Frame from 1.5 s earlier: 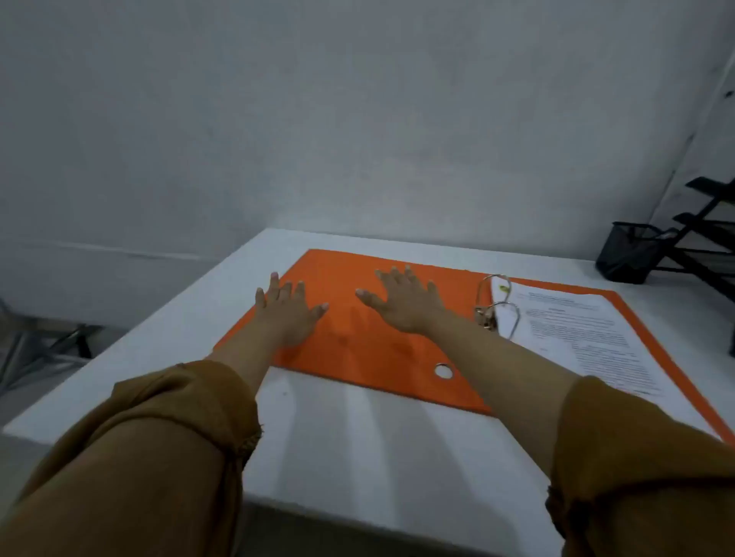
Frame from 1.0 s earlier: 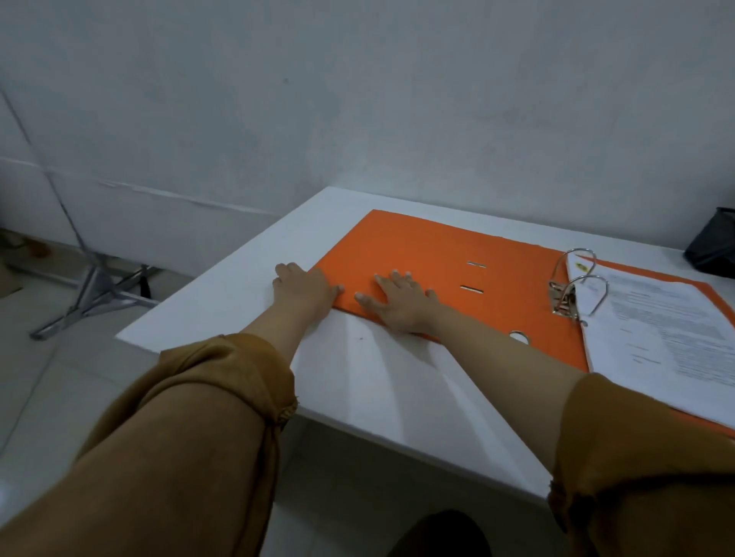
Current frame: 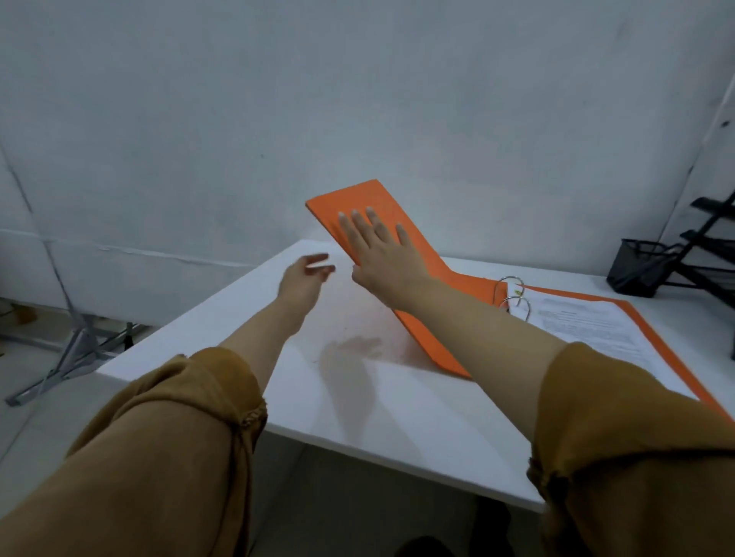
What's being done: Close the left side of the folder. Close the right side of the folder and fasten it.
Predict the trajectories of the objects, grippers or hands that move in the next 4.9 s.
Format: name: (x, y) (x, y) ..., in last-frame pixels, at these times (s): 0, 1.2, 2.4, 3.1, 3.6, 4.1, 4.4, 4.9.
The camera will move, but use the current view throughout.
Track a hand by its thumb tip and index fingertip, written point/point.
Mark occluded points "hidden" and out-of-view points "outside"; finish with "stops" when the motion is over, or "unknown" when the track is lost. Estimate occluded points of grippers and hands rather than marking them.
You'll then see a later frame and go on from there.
orange lever arch folder: (494, 316) (557, 294) (565, 328) (570, 335) (541, 328) (532, 323) (511, 312) (511, 313)
left hand: (324, 269)/(326, 257) (554, 324)/(550, 312) (530, 335)/(532, 315) (502, 292)/(509, 291) (514, 291)/(512, 287) (529, 301)/(513, 289) (537, 308)/(507, 295) (490, 304)/(467, 284)
right hand: (357, 261)/(345, 209) (566, 299)/(573, 325) (556, 339)/(568, 354) (491, 330)/(513, 300) (544, 330)/(546, 300) (557, 348)/(547, 314) (589, 344)/(554, 304) (576, 354)/(553, 300)

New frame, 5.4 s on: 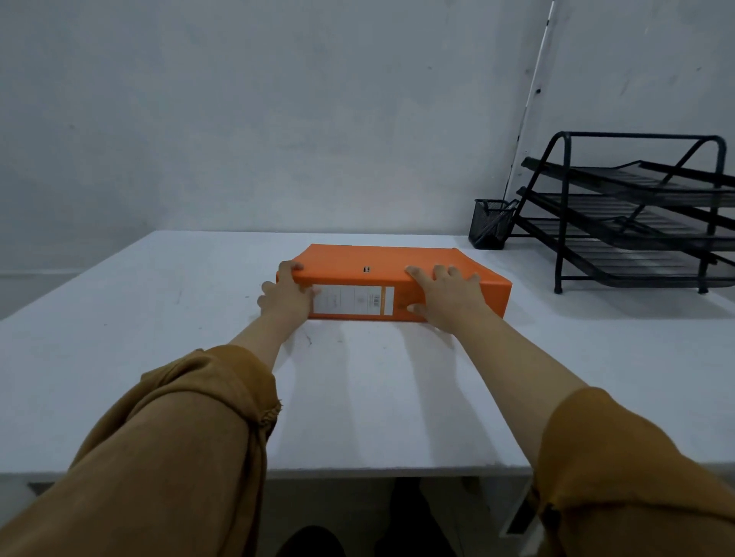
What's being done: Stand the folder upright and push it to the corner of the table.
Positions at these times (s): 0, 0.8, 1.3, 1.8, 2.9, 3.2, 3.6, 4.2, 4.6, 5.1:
orange lever arch folder: (393, 281) (342, 236) (390, 220) (401, 215) (271, 204) (168, 202) (69, 196) (27, 187) (30, 178) (39, 168)
left hand: (311, 283)/(295, 266) (262, 130)/(276, 106) (383, 72)/(417, 42) (416, 188)/(372, 132) (247, 223)/(237, 195) (131, 221)/(123, 192) (20, 215)/(11, 185) (33, 274)/(6, 252) (33, 275)/(9, 256) (43, 264)/(28, 251)
right hand: (407, 306)/(409, 263) (358, 263)/(377, 227) (386, 246)/(401, 228) (405, 248)/(421, 235) (270, 248)/(302, 224) (163, 250)/(212, 226) (57, 252)/(127, 223) (44, 278)/(94, 237) (57, 292)/(97, 257) (62, 274)/(97, 245)

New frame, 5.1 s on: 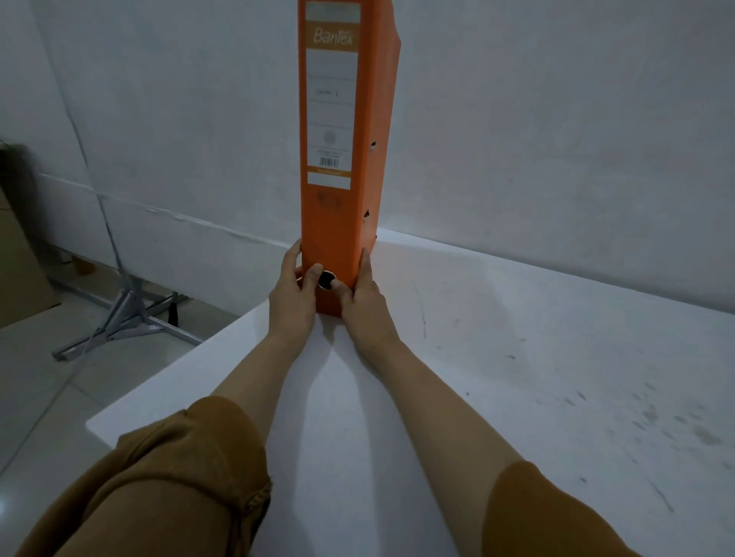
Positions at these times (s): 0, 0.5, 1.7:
left hand: (318, 258)/(304, 238) (317, 245)/(303, 225) (320, 237)/(311, 235)

